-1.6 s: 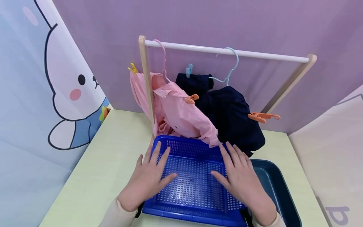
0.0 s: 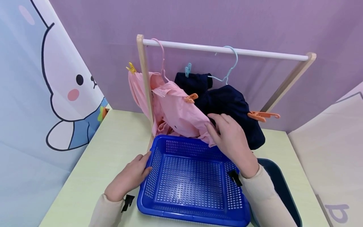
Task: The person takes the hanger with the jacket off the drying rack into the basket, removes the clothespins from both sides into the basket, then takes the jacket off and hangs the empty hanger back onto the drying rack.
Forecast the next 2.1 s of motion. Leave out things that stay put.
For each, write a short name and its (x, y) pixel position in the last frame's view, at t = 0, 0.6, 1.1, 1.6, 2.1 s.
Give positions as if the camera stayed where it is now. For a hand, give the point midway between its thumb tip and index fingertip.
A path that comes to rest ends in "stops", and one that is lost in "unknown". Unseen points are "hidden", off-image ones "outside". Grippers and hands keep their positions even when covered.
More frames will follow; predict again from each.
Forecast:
pink jacket: (174, 110) (173, 109) (175, 107) (182, 107) (196, 112)
pink hanger: (164, 75) (164, 75) (167, 73) (180, 69) (205, 76)
orange clothespin: (191, 98) (192, 98) (194, 97) (209, 97) (239, 110)
yellow clothespin: (131, 67) (131, 67) (133, 65) (138, 58) (158, 62)
right hand: (206, 121) (204, 120) (208, 118) (221, 119) (248, 133)

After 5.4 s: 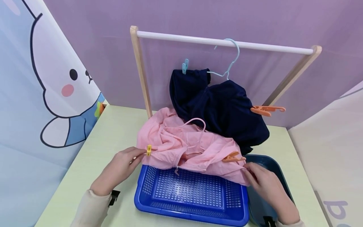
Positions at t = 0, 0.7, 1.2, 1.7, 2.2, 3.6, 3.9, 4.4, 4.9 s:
orange clothespin: (233, 158) (233, 158) (233, 158) (234, 158) (236, 158) (259, 171) (258, 176) (250, 169) (250, 169)
right hand: (242, 172) (240, 161) (238, 159) (237, 159) (241, 160) (259, 174) (259, 177) (259, 174) (253, 169)

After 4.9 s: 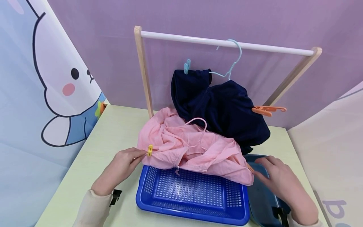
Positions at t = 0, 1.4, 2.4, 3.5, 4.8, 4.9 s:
pink jacket: (191, 148) (198, 141) (197, 145) (181, 142) (191, 148) (191, 148)
yellow clothespin: (150, 150) (150, 150) (151, 150) (193, 146) (259, 170) (259, 174)
right hand: (253, 169) (161, 149) (153, 149) (199, 148) (262, 170) (262, 175)

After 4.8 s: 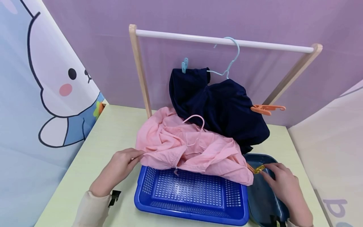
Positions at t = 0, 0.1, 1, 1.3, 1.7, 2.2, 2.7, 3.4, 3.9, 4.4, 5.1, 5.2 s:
yellow clothespin: (259, 170) (258, 174) (251, 191) stops
right hand: (262, 170) (261, 174) (260, 177) (254, 169) (240, 169) (236, 168) (234, 168) (235, 168) (234, 167) (226, 164) (221, 163) (223, 163)

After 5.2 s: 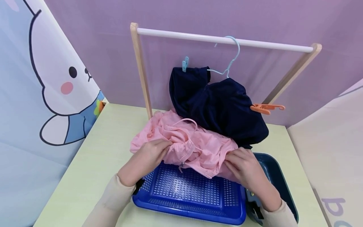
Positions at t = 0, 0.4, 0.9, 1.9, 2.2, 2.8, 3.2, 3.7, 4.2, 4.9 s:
pink hanger: (193, 131) (188, 132) (182, 132) (182, 134) (182, 134) (180, 135) (177, 134) (181, 136) (177, 134) (173, 133)
left hand: (170, 147) (167, 147) (160, 145) (161, 146) (161, 145) (159, 145) (156, 144) (159, 145) (155, 144) (153, 143)
right hand: (223, 161) (233, 166) (243, 166) (236, 157) (220, 156) (231, 158) (235, 159) (231, 158) (234, 159) (240, 162)

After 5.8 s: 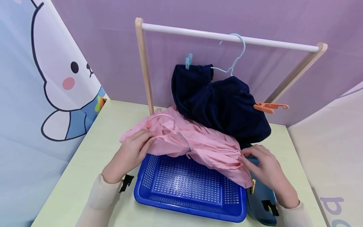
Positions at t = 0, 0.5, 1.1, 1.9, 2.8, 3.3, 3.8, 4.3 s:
pink jacket: (190, 140) (190, 140) (191, 141) (190, 143) (181, 144) (185, 146) (188, 147) (188, 149)
pink hanger: (174, 130) (173, 130) (172, 131) (179, 134) (187, 132) (202, 131) (231, 130) (249, 125)
left hand: (154, 139) (154, 140) (153, 138) (160, 140) (164, 142) (161, 145) (157, 147) (156, 149)
right hand: (239, 159) (239, 158) (236, 161) (225, 153) (189, 138) (205, 135) (234, 132) (249, 127)

